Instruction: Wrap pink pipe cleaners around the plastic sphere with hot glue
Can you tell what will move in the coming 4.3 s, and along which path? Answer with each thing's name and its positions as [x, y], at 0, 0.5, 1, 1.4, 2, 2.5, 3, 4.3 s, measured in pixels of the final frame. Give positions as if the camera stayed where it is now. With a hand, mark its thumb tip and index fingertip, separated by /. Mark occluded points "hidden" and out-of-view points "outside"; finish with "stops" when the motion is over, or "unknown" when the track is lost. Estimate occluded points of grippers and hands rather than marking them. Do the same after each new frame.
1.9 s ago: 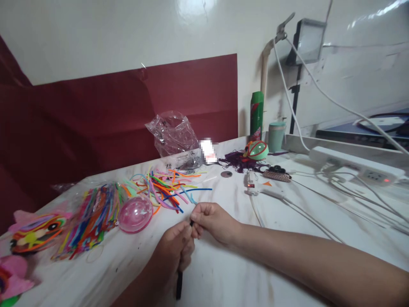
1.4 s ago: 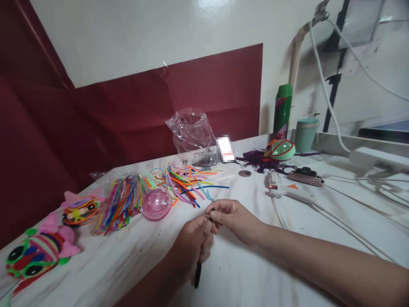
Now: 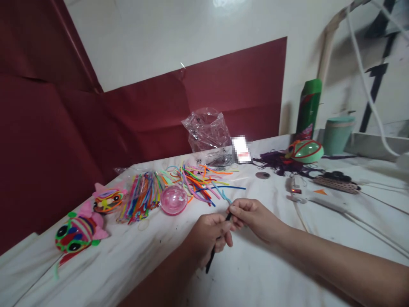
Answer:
black pipe cleaners: [218, 240] [218, 239] [226, 213] [226, 235] [223, 244] [216, 239] [216, 238] [215, 230]
loose bunch of multicolored pipe cleaners: [200, 181] [200, 181] [200, 181] [200, 181] [200, 181] [196, 175] [199, 160] [194, 152]
left hand: [234, 222]/[232, 230] [233, 220]/[230, 229] [227, 216]/[225, 227] [221, 208]/[227, 216] [234, 228]/[236, 236] [224, 220]/[228, 229] [225, 221]/[228, 228] [222, 214]/[225, 223]
right hand: [228, 207]/[232, 218] [227, 211]/[235, 224] [240, 186]/[249, 199] [231, 200]/[241, 211] [210, 194]/[216, 196] [203, 178]/[204, 174] [209, 164]/[210, 161] [206, 164]/[207, 160]

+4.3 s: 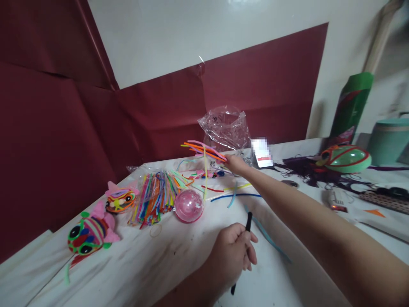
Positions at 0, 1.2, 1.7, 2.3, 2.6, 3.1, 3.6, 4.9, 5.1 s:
black pipe cleaners: [243, 249] [247, 257] [259, 227] [261, 234] [265, 237] [263, 235] [260, 231] [260, 272] [261, 264]
loose bunch of multicolored pipe cleaners: [210, 153] [222, 180] stops
left hand: [252, 231]/[254, 241] [256, 231]/[256, 241] [255, 233]/[251, 244] [267, 235]/[260, 246] [271, 239]/[263, 251] [269, 238]/[261, 248] [254, 236]/[258, 248] [258, 240]/[261, 245] [229, 214]/[224, 203]
right hand: [223, 167]/[223, 162] [251, 216]/[254, 224] [290, 199]/[279, 202] [277, 224]/[270, 230] [280, 219]/[266, 224] [285, 206]/[270, 214] [272, 222]/[271, 225] [268, 231]/[270, 236] [271, 228]/[273, 231]

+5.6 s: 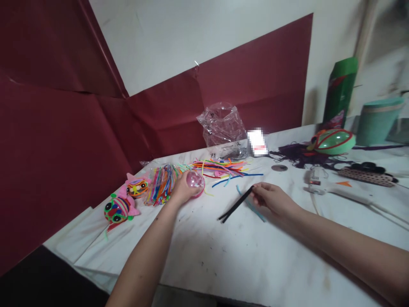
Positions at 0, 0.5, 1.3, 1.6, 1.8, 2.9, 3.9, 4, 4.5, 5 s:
black pipe cleaners: [236, 205] [225, 207] [225, 207] [225, 207] [225, 207] [225, 207] [225, 207] [225, 207] [232, 202] [232, 190]
clear plastic sphere with pink wrapping: [194, 183] [231, 187] [239, 192] [238, 192] [238, 193] [237, 196] [232, 195] [219, 186] [199, 182] [200, 183]
left hand: [201, 189]/[192, 172] [236, 195]/[222, 171] [221, 192]/[226, 193] [221, 193]/[225, 195] [218, 195]/[224, 198] [216, 197]/[222, 200] unknown
right hand: [248, 187]/[253, 193] [246, 192]/[238, 171] [240, 207]/[240, 174] [239, 207]/[238, 176] [238, 209]/[236, 177] [239, 206]/[237, 181] [242, 190]/[234, 183] [244, 186]/[240, 182] [250, 197]/[240, 190] [248, 198]/[242, 193]

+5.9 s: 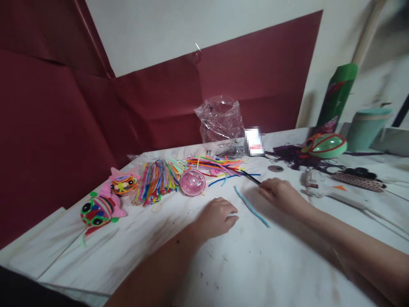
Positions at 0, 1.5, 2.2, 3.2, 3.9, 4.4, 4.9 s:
black pipe cleaners: [252, 178] [253, 179] [254, 179] [254, 180] [253, 183] [260, 184] [260, 184]
clear plastic sphere with pink wrapping: [192, 182] [184, 174] [199, 167] [205, 170] stops
light blue pipe cleaner: [252, 209] [252, 209] [252, 209] [252, 209] [252, 209] [235, 197] [228, 197]
left hand: [237, 218]/[239, 216] [190, 181]/[173, 167] [206, 176]/[194, 159] [207, 187]/[198, 166] [195, 199]/[196, 202] [239, 197]/[236, 203] [226, 189]/[219, 195]
right hand: [259, 189]/[259, 194] [262, 194]/[262, 202] [259, 195]/[261, 202] [258, 197]/[262, 203] [269, 193]/[271, 201] [241, 204]/[249, 211] [240, 211]/[253, 220]

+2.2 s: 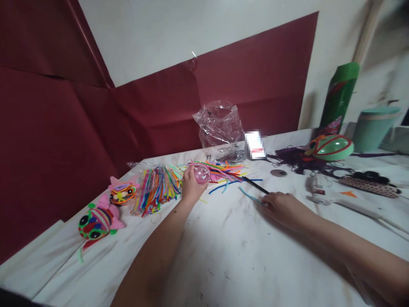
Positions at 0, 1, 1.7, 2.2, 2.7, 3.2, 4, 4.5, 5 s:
light blue pipe cleaner: [253, 199] [253, 199] [253, 199] [239, 210] [233, 211] [235, 213] [235, 211] [235, 210] [235, 207]
left hand: [206, 184]/[194, 166] [208, 195]/[198, 174] [195, 209]/[196, 212] [240, 209]/[238, 214] [227, 199]/[220, 205] [225, 202]/[218, 206] [223, 199]/[219, 203] [222, 199]/[216, 205] [217, 196]/[212, 201]
right hand: [263, 204]/[266, 211] [262, 206]/[266, 212] [273, 201]/[276, 210] [243, 216]/[252, 223] [242, 223]/[256, 233] [253, 222]/[256, 231] [254, 219]/[255, 227] [255, 219]/[255, 227] [256, 216]/[257, 224]

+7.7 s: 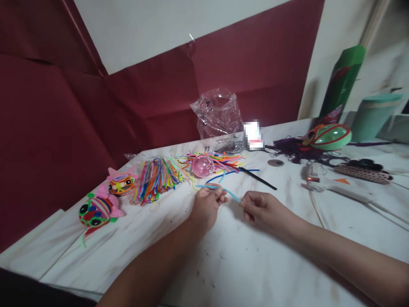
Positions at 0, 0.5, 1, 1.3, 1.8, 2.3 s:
light blue pipe cleaner: [227, 192] [227, 193] [228, 201] [228, 206] [228, 203] [226, 198]
left hand: [225, 190]/[220, 189] [238, 203]/[233, 200] [238, 204]/[235, 204] [240, 211]/[235, 211] [238, 208]/[231, 209] [226, 195]/[221, 198]
right hand: [239, 204]/[246, 212] [239, 208]/[244, 217] [240, 207]/[242, 216] [241, 213]/[244, 224] [240, 213]/[254, 227] [241, 205]/[250, 215]

